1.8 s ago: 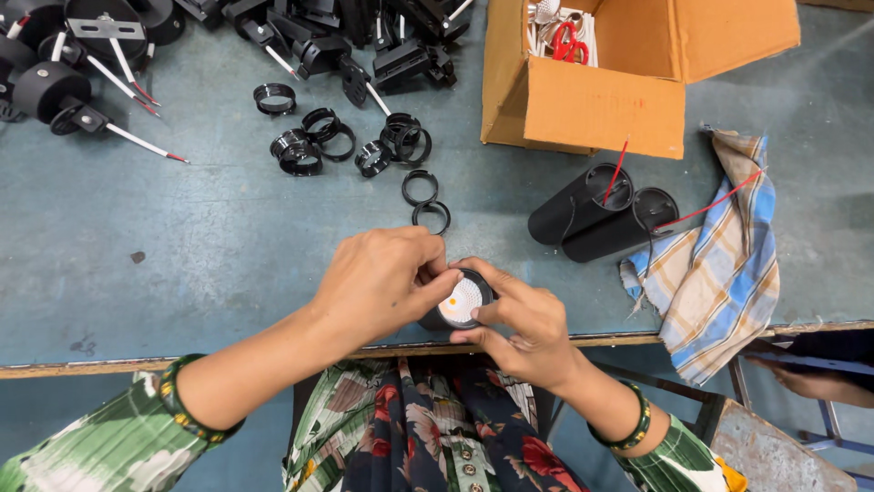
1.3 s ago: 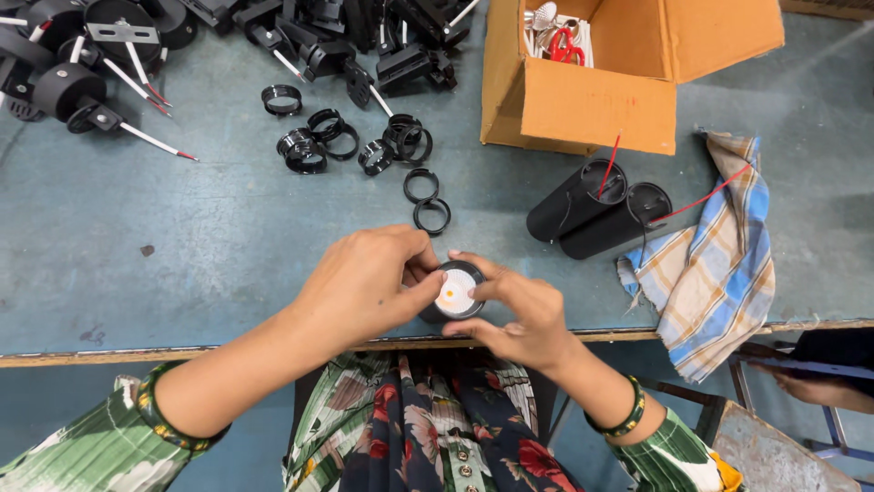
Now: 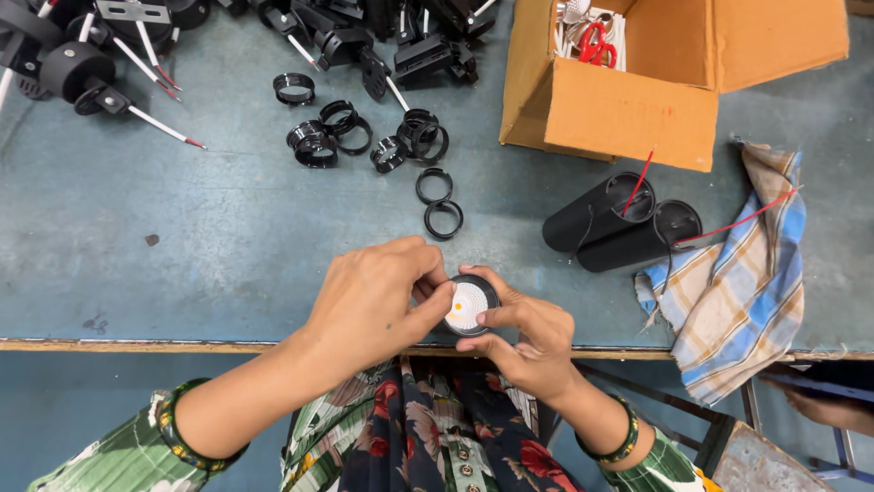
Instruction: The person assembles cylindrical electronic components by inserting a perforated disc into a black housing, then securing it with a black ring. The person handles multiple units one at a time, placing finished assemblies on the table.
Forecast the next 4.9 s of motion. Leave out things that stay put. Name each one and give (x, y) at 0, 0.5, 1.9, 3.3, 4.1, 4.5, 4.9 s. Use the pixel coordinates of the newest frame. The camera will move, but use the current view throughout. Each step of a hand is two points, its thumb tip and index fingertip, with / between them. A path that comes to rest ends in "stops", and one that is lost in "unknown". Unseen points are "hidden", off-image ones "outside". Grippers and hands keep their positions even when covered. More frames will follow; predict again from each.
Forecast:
black cylindrical housing: (463, 306) (455, 323) (436, 289) outside outside hidden hidden
left hand: (449, 289)/(429, 287) (444, 372)/(452, 278) (433, 322)/(429, 256) outside (66, 120)/outside unknown
right hand: (459, 338)/(485, 320) (459, 361)/(489, 327) (496, 338)/(527, 287) (494, 298)/(503, 267) (480, 300)/(487, 276) (463, 313)/(468, 319) (568, 279)/(647, 262)

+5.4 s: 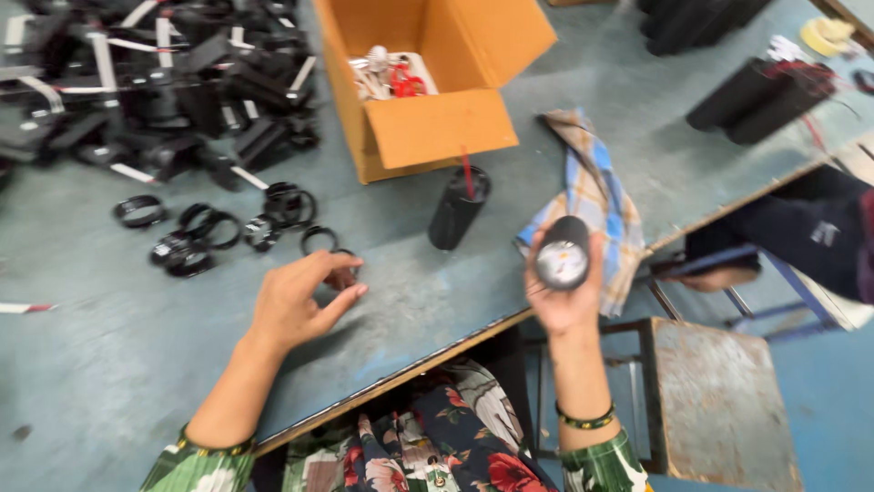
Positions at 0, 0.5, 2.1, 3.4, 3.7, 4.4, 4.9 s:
black cylindrical housing: (563, 253) (472, 308) (440, 287) (444, 326) (448, 332) (455, 312) (449, 302)
blue and beige plaid cloth: (594, 212) (594, 212) hidden (495, 374) (498, 374) (469, 365) (470, 347)
left hand: (363, 290)/(357, 264) (470, 354)/(467, 281) (475, 305)/(446, 248) (470, 344)/(445, 292) (469, 349)/(449, 300) (483, 321)/(462, 275) (480, 314)/(457, 270)
right hand: (601, 234)/(563, 222) (496, 275)/(456, 281) unknown

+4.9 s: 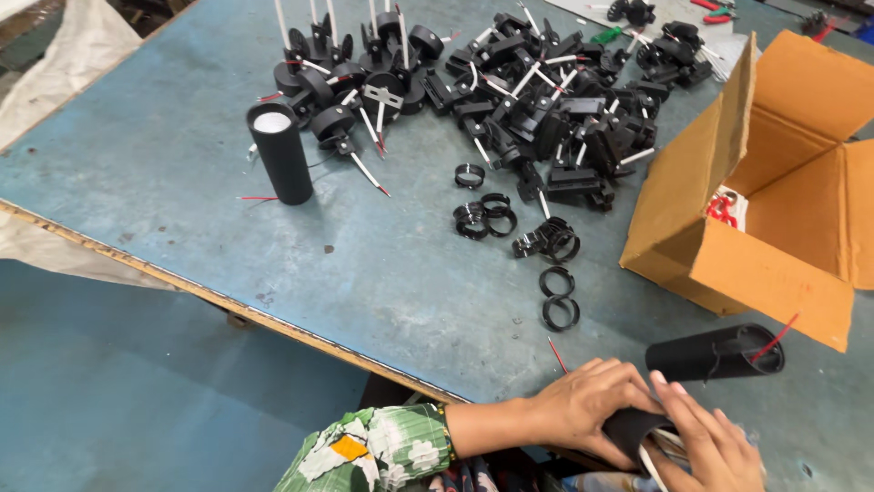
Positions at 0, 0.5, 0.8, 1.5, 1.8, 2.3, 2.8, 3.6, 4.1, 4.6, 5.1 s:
black cylindrical housing: (638, 433) (606, 456) (596, 456) (598, 429) (601, 425) (596, 400) (615, 406) (632, 419) (652, 418) (647, 423) (644, 425)
blue and beige plaid cloth: (601, 484) outside outside outside (769, 488) (683, 462) (733, 445) stops
open cardboard box: (751, 198) (751, 198) (751, 198) (751, 198) (751, 198) (751, 198) (788, 207) (789, 220) (795, 211) (783, 228) (783, 228)
left hand: (633, 466)/(647, 409) (609, 485)/(634, 421) (606, 488)/(624, 431) (598, 457)/(616, 396) (603, 455)/(620, 393) (601, 438)/(610, 368) (621, 439)/(625, 375) (628, 446)/(637, 387) (637, 408)/(652, 399) (641, 430)/(646, 395) (643, 445)/(640, 394)
right hand: (650, 452)/(655, 415) outside/(634, 461) outside/(625, 467) outside/(838, 455) (859, 490)/(858, 471) (704, 420)/(729, 399) (674, 221)/(693, 171) (755, 216)/(757, 198) (653, 164)/(663, 167) stops

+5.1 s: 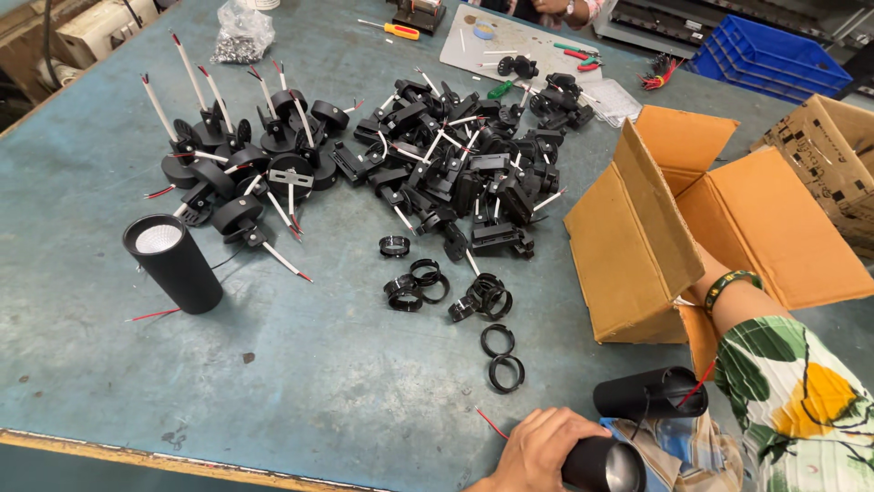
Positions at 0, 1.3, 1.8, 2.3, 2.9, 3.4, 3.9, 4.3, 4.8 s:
black cylindrical housing: (604, 466) (578, 457) (509, 446) (515, 449) (498, 455) (501, 474) outside (501, 488) (510, 484)
silver reflector cone: hidden (733, 230) (522, 324) (524, 323) (572, 476) (564, 466) (560, 462) (616, 488) outside
silver reflector cone: hidden (731, 228) (520, 324) (521, 324) (531, 330) stops
left hand: (606, 488)/(594, 433) (590, 489)/(582, 426) (537, 481)/(523, 420) (536, 481)/(523, 421) (520, 490)/(508, 424) outside/(517, 439) outside/(525, 454) outside/(519, 451) outside/(525, 447)
right hand: (564, 205)/(571, 207) (697, 254)/(710, 224) (510, 341)/(511, 321) (509, 336)/(513, 317) outside/(578, 453) (552, 488)/(561, 455) (546, 484)/(555, 451) outside/(624, 468) outside/(594, 491)

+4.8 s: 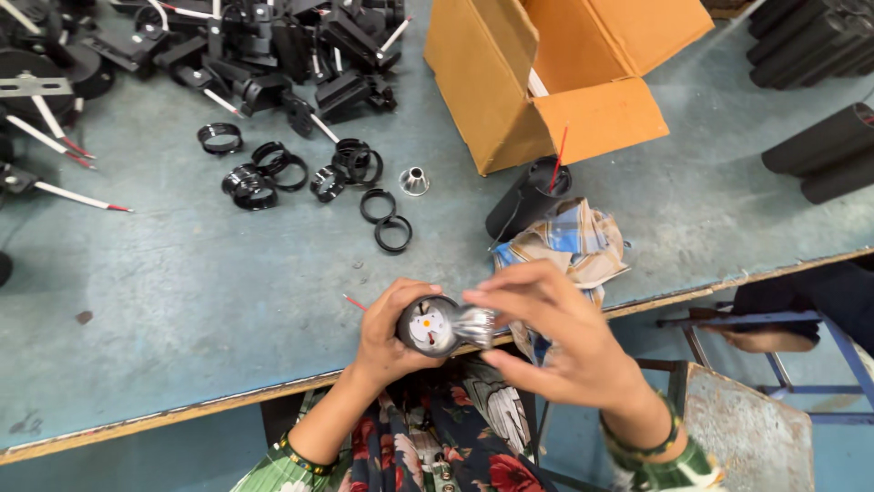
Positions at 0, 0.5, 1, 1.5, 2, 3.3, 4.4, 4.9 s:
silver reflector cone: (474, 325) (435, 321) (434, 326) (434, 314) (428, 323) (428, 317) (424, 315) (431, 309)
left hand: (451, 346)/(432, 289) (459, 347)/(432, 285) (459, 347)/(437, 287) (442, 365)/(431, 280) (417, 322)/(432, 290) (421, 315)/(432, 291) (415, 301)/(429, 287) (422, 296)/(434, 284)
right hand: (492, 355)/(480, 296) (449, 355)/(445, 324) (452, 366)/(459, 319) (443, 354)/(450, 309) (443, 357)/(449, 315) (438, 350)/(444, 315) (422, 349)/(438, 315) (424, 337)/(438, 316)

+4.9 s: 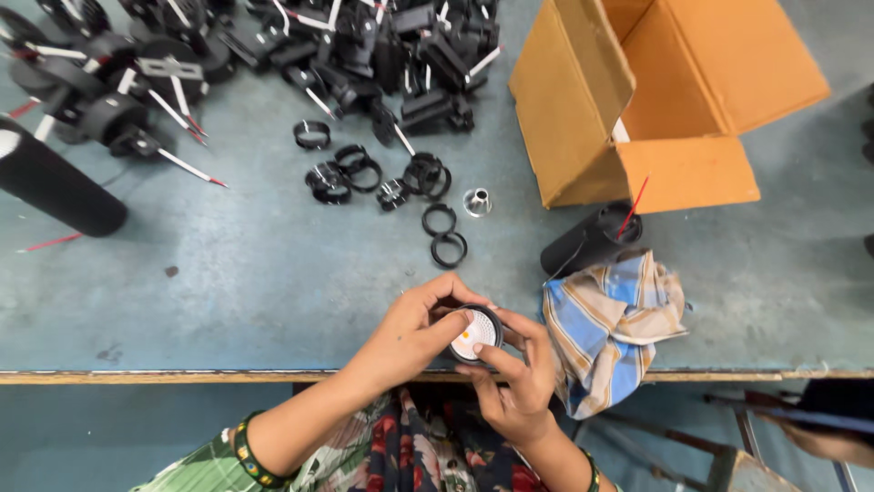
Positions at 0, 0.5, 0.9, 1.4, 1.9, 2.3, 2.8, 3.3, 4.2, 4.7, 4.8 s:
black cylindrical housing: (471, 335) (459, 322) (458, 328) (445, 314) (436, 311) (449, 320) (449, 321) (434, 319) (439, 323) stops
silver reflector cone: (472, 333) (462, 316) (461, 320) (444, 310) (433, 299) (449, 311) (449, 313) (433, 312) (437, 313) stops
black plastic ring: (393, 194) (393, 194) (411, 202) (433, 308) (385, 255) (352, 262) (362, 276) (471, 348) (470, 364) stops
left hand: (466, 318)/(480, 309) (397, 208)/(383, 165) (396, 208)/(399, 171) (398, 311)/(412, 261) (360, 263)/(368, 237) (350, 271)/(333, 239) (346, 286)/(375, 254) (421, 340)/(442, 283) (448, 354)/(462, 296) stops
right hand: (460, 359)/(479, 342) (428, 355)/(494, 304) (428, 359)/(490, 306) (409, 337)/(469, 295) (420, 342)/(459, 298) (421, 344)/(460, 304) (429, 350)/(464, 300) (419, 355)/(449, 311) stops

